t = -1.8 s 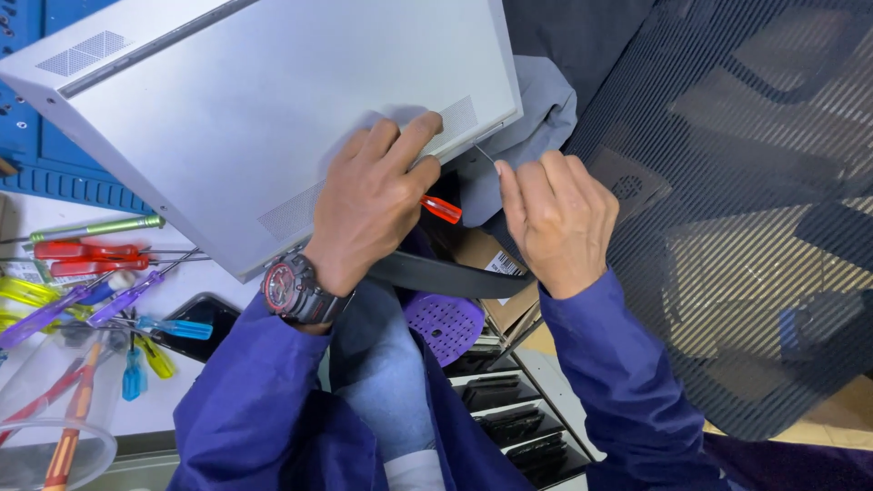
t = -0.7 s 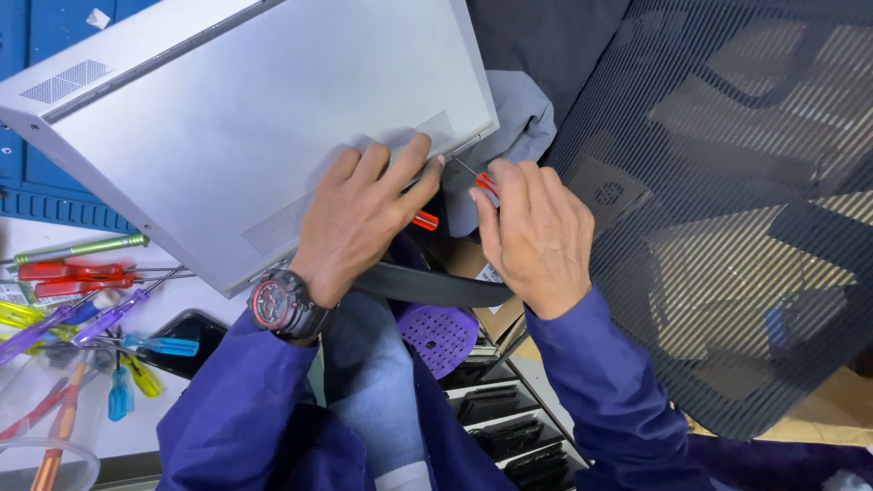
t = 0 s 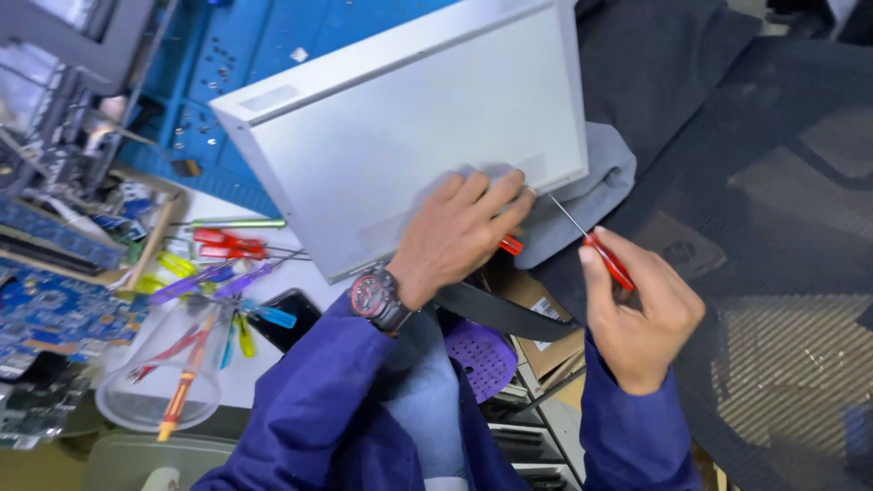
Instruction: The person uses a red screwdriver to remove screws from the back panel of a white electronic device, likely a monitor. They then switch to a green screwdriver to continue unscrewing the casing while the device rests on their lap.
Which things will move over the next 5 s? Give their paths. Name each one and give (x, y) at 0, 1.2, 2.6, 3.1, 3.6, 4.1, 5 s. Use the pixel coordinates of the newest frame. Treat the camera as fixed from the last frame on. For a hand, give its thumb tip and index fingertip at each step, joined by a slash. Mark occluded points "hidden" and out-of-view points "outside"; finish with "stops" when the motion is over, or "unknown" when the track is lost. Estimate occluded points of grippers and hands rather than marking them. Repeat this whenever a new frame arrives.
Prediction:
silver laptop: (409, 136) (417, 143) (367, 154) stops
red-handled screwdriver: (600, 251) hidden (420, 340) (396, 334) (390, 306) (335, 243) (323, 241)
red-handled screwdriver: (509, 244) (378, 323) (321, 326) (293, 271) (352, 339) (351, 324) (351, 329)
left hand: (516, 224)/(528, 194) (354, 315)/(372, 263) (315, 308)/(343, 266) (301, 257)/(305, 241) (325, 315)/(348, 261) (330, 305)/(340, 255) (339, 304)/(339, 255)

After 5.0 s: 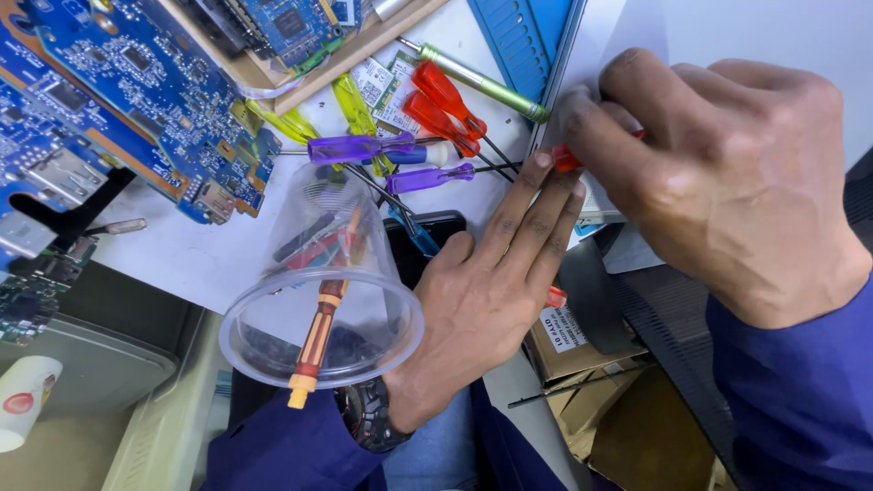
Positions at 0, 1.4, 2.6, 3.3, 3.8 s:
red-handled screwdriver: (573, 157) (604, 66) (778, 90) (843, 147) (694, 134)
red-handled screwdriver: (552, 296) (561, 275) (559, 205) (536, 211) (536, 203)
left hand: (537, 253)/(577, 187) (548, 184)/(553, 160) (542, 114)/(552, 103) (529, 134)/(553, 104) (540, 138)/(546, 101)
right hand: (632, 73)/(604, 123) (618, 73)/(586, 68) (641, 106)/(705, 88) (788, 166)/(738, 120) (704, 186)/(702, 95)

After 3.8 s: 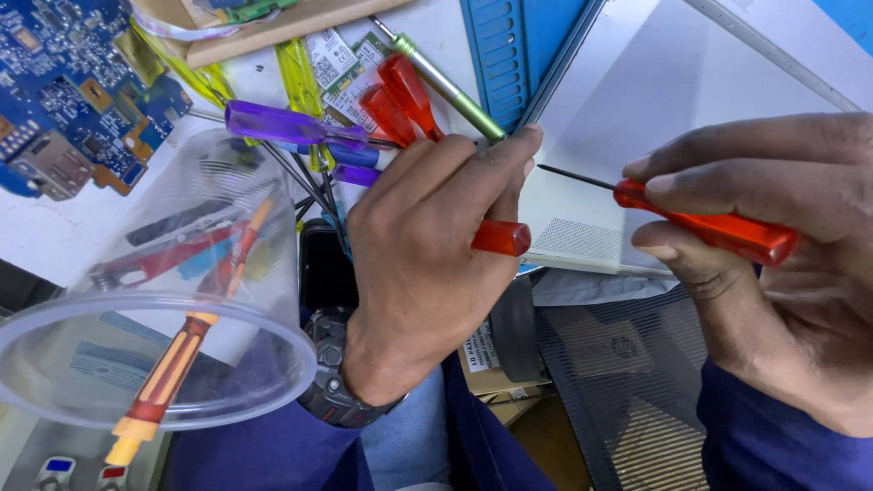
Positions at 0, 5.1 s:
red-handled screwdriver: (496, 237) (472, 242)
left hand: (514, 169)/(530, 133) (517, 218)/(527, 120)

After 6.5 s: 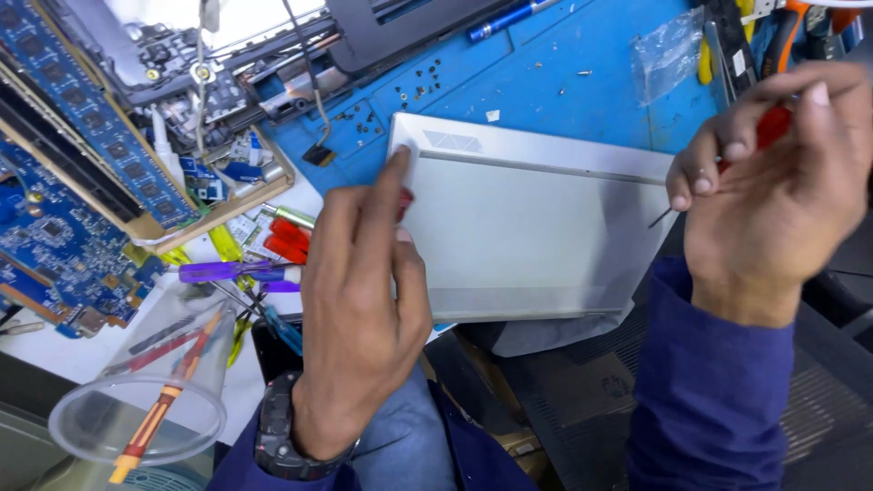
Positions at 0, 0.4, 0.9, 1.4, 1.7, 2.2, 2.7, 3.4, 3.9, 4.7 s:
red-handled screwdriver: (730, 157) (695, 148) (649, 135) (648, 89) (607, 123) (499, 169) (519, 178) (517, 145) (448, 159) (437, 151)
red-handled screwdriver: (404, 200) (416, 145) (433, 72) stops
left hand: (398, 233)/(401, 158) (466, 45)/(489, 16) (474, 169)/(494, 149) (438, 227)/(418, 178) (450, 249)/(415, 198) (414, 177)/(383, 126) (386, 179)/(367, 129) (401, 179)/(390, 148) (403, 173)/(382, 135) (400, 175)/(392, 143)
right hand: (804, 96)/(774, 100) (577, 74)/(570, 75) (614, 106)/(610, 121) (615, 47)/(606, 36) (563, 97)/(569, 92) (469, 140)/(455, 143) (406, 148)/(412, 169) (473, 145)/(480, 94) (428, 185)/(447, 145) (408, 165)/(430, 141)

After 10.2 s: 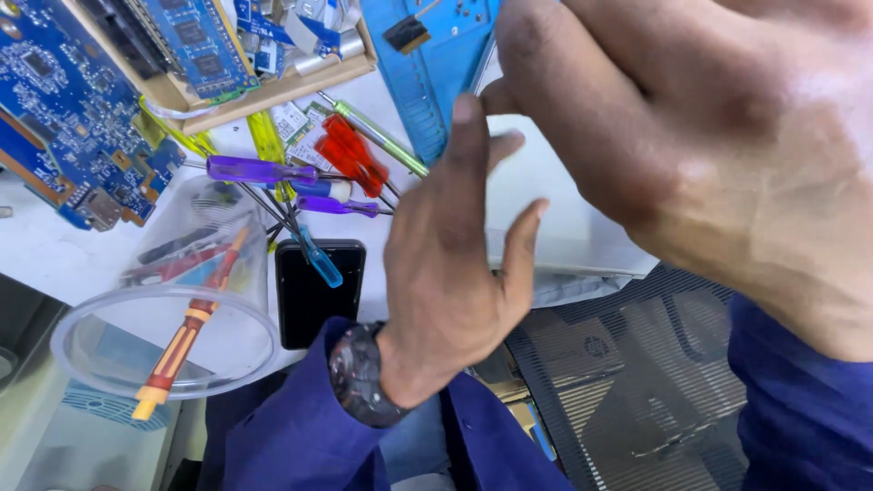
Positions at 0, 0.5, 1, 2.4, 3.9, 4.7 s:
silver laptop: (600, 191) (600, 191) (600, 191) (600, 191) (670, 163) (756, 166)
red-handled screwdriver: hidden hidden (516, 52) hidden (697, 267) (733, 339)
left hand: (542, 201)/(459, 113) (518, 254)/(533, 199) (533, 253)/(525, 193) (549, 260)/(540, 189) (652, 156)/(642, 114) (763, 58)/(736, 75)

